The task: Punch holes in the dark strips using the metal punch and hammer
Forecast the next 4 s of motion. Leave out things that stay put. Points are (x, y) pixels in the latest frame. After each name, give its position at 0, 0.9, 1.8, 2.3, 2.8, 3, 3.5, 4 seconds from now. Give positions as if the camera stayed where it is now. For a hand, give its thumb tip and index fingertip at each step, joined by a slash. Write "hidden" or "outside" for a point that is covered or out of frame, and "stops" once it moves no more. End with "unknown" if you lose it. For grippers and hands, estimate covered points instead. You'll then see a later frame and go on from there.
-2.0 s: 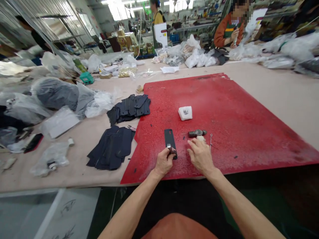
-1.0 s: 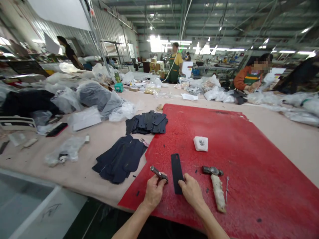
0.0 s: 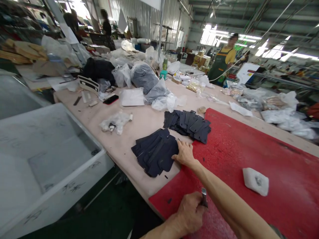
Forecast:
metal punch: (204, 198) (202, 193) (201, 189) (229, 191) (228, 191) (229, 192) (229, 193) (233, 196)
dark strip: (169, 154) (208, 144) (222, 221) (219, 223) stops
left hand: (201, 210)/(205, 210) (204, 205)/(209, 206) (209, 201)/(210, 199) (232, 200)/(235, 201) (234, 203)/(238, 203) stops
right hand: (173, 156)/(177, 140) (218, 155)/(217, 155) (218, 235)/(229, 213) (217, 234)/(230, 212) (219, 235)/(232, 214) (220, 235)/(232, 213) stops

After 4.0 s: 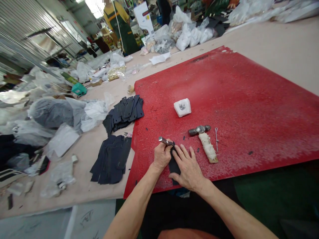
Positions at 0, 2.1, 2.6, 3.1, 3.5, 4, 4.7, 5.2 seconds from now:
metal punch: (167, 141) (166, 141) (165, 144) (163, 148) (147, 142) (153, 152) (160, 155) (159, 154)
hammer with white-wrapped handle: (206, 142) (185, 140) (194, 135) (201, 131) stops
dark strip: (174, 164) (174, 164) (174, 164) (174, 163) (173, 163) (169, 145) stops
right hand: (170, 174)/(171, 152) (185, 161)/(166, 146) unknown

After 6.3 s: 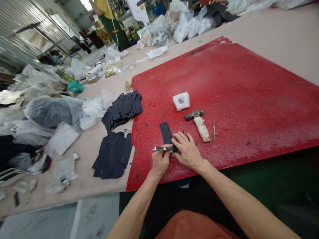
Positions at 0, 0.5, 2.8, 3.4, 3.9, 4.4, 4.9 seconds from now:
metal punch: (163, 148) (167, 146) (172, 146) (168, 145) (155, 143) (134, 153) (136, 161)
hammer with white-wrapped handle: (200, 124) (200, 124) (187, 139) (195, 126) (197, 130) stops
dark strip: (167, 138) (167, 138) (167, 138) (167, 138) (168, 139) (168, 139) (137, 105)
left hand: (169, 150)/(171, 146) (170, 150)/(173, 147) (171, 151)/(173, 151) (170, 150)/(172, 148) (163, 147)/(165, 145) (144, 154)/(147, 152) (142, 165)/(145, 166)
right hand: (173, 153)/(172, 140) (175, 154)/(172, 141) (195, 172)/(171, 150) (191, 138)/(188, 128) (172, 149)/(171, 151) (168, 157)/(169, 155) (125, 122)/(131, 122)

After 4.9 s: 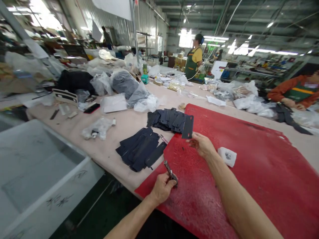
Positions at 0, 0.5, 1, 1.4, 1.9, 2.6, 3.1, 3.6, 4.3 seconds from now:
metal punch: (170, 173) (172, 175) (172, 173) (170, 171) (170, 169) (201, 175) stops
dark strip: (156, 155) (154, 156) (149, 150) (199, 163) (201, 204) stops
left hand: (175, 182)/(177, 185) (174, 186)/(175, 187) (174, 184)/(176, 185) (175, 179)/(178, 179) (177, 178)/(178, 177) (205, 182)/(207, 180) stops
right hand: (190, 138)/(189, 140) (160, 156)/(156, 150) (157, 149)/(158, 147) (200, 163)/(204, 157) (203, 206)/(208, 202) (201, 204)/(204, 189) (195, 205)/(205, 190) stops

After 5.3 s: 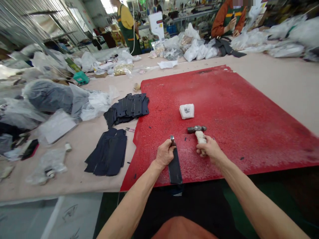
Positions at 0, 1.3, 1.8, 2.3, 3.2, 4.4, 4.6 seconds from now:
metal punch: (173, 141) (174, 141) (173, 142) (170, 140) (167, 137) (162, 146) (162, 147)
dark strip: (175, 166) (175, 166) (175, 166) (175, 166) (175, 164) (169, 139) (169, 139)
thin metal pin: (213, 148) (213, 148) (214, 145) (216, 142) (210, 131) stops
left hand: (173, 147)/(175, 146) (173, 147)/(175, 147) (172, 146)/(174, 146) (173, 145)/(174, 142) (169, 142)/(171, 140) (168, 149)/(170, 147) (168, 150)/(171, 147)

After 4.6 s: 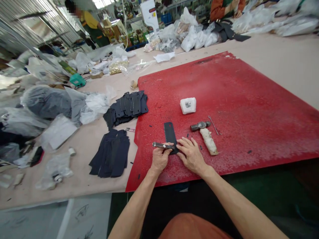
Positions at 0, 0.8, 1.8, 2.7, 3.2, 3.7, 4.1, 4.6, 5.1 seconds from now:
metal punch: (163, 145) (169, 145) (173, 145) (175, 147) (171, 145) (164, 145) (159, 145) (153, 145) (142, 156)
hammer with white-wrapped handle: (206, 136) (206, 136) (205, 136) (186, 149) hidden hidden hidden (208, 137) (208, 137)
right hand: (179, 153)/(175, 147) (180, 153)/(176, 146) (201, 140)/(201, 135) (197, 161)/(180, 134) unknown

